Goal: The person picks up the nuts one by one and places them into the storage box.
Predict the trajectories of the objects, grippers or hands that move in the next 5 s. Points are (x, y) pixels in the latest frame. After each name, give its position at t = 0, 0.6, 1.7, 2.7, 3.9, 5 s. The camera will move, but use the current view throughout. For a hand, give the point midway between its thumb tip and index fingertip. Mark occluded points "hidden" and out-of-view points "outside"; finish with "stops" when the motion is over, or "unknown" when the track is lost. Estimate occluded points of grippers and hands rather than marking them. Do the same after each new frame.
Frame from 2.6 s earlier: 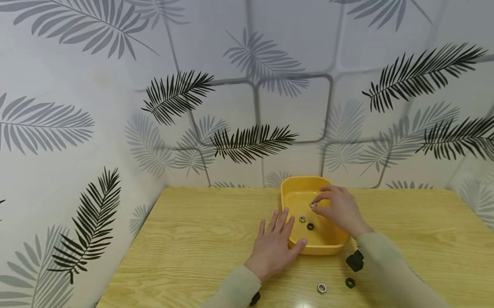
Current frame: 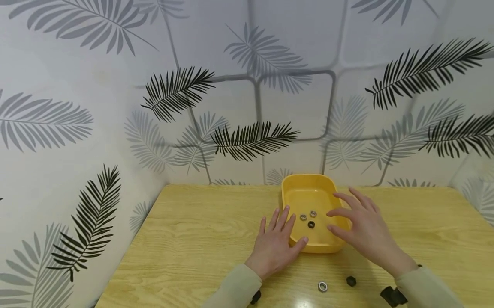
right hand: (323, 217) (333, 227) (346, 250) (341, 273) stops

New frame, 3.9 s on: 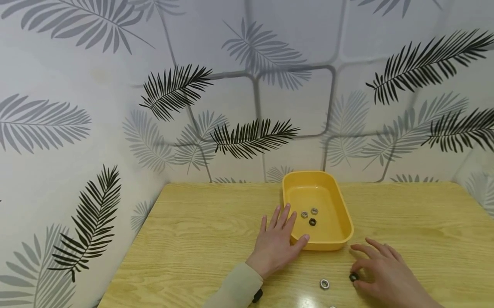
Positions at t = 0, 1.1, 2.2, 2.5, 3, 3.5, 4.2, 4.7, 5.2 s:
black hex nut: (354, 277) (353, 279) (354, 262) (356, 253) (355, 241) (354, 228) (347, 212) (343, 205) (339, 201)
right hand: (344, 271) (346, 273) (347, 257) (349, 249) (348, 236) (347, 224) (341, 210) (338, 203) (334, 199)

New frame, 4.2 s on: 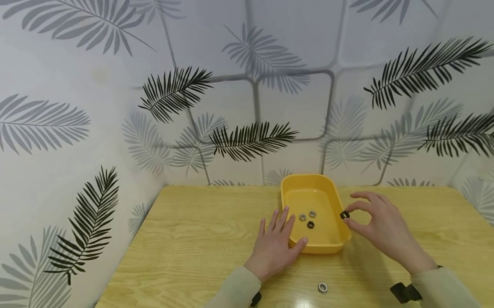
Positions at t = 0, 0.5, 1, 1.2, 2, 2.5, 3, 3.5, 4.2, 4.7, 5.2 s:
black hex nut: (345, 215) (342, 208) (337, 204) (335, 203) (329, 198) (322, 199) (315, 202) (310, 209) (311, 220) stops
right hand: (339, 213) (336, 206) (333, 202) (331, 200) (325, 196) (318, 196) (312, 199) (307, 205) (308, 207) (312, 206) (317, 208)

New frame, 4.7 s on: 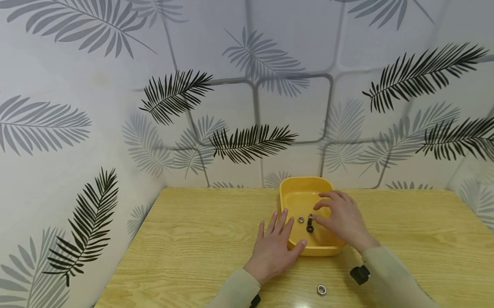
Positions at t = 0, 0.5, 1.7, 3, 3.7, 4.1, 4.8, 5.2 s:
right hand: (311, 209) (316, 210) (329, 241) (318, 282) (315, 281) (315, 285) (313, 285) (311, 285)

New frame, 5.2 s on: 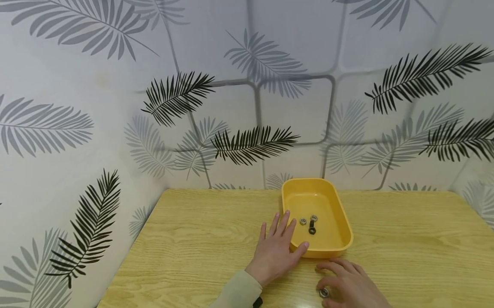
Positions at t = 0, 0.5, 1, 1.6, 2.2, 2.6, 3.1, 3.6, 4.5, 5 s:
silver hex nut: (324, 293) (326, 293) (327, 293) (330, 287) (334, 281) (338, 270) (341, 257) (345, 246) (346, 226) (342, 216)
right hand: (313, 288) (316, 287) (317, 286) (322, 281) (326, 273) (331, 264) (333, 252) (337, 241) (336, 222) (333, 212)

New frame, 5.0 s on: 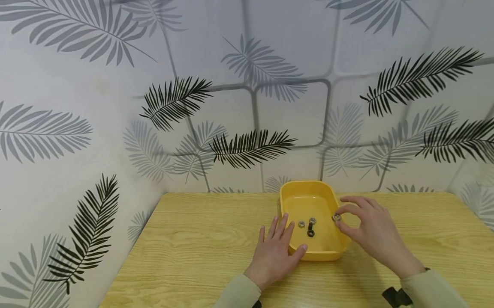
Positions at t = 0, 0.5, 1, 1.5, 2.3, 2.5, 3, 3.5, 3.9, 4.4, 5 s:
silver hex nut: (337, 217) (329, 212) (320, 205) (313, 202) (310, 211) (293, 219) stops
right hand: (331, 214) (325, 208) (317, 201) (312, 199) (307, 205) (307, 206) (308, 208) (310, 211) (313, 213) (321, 219) (327, 236)

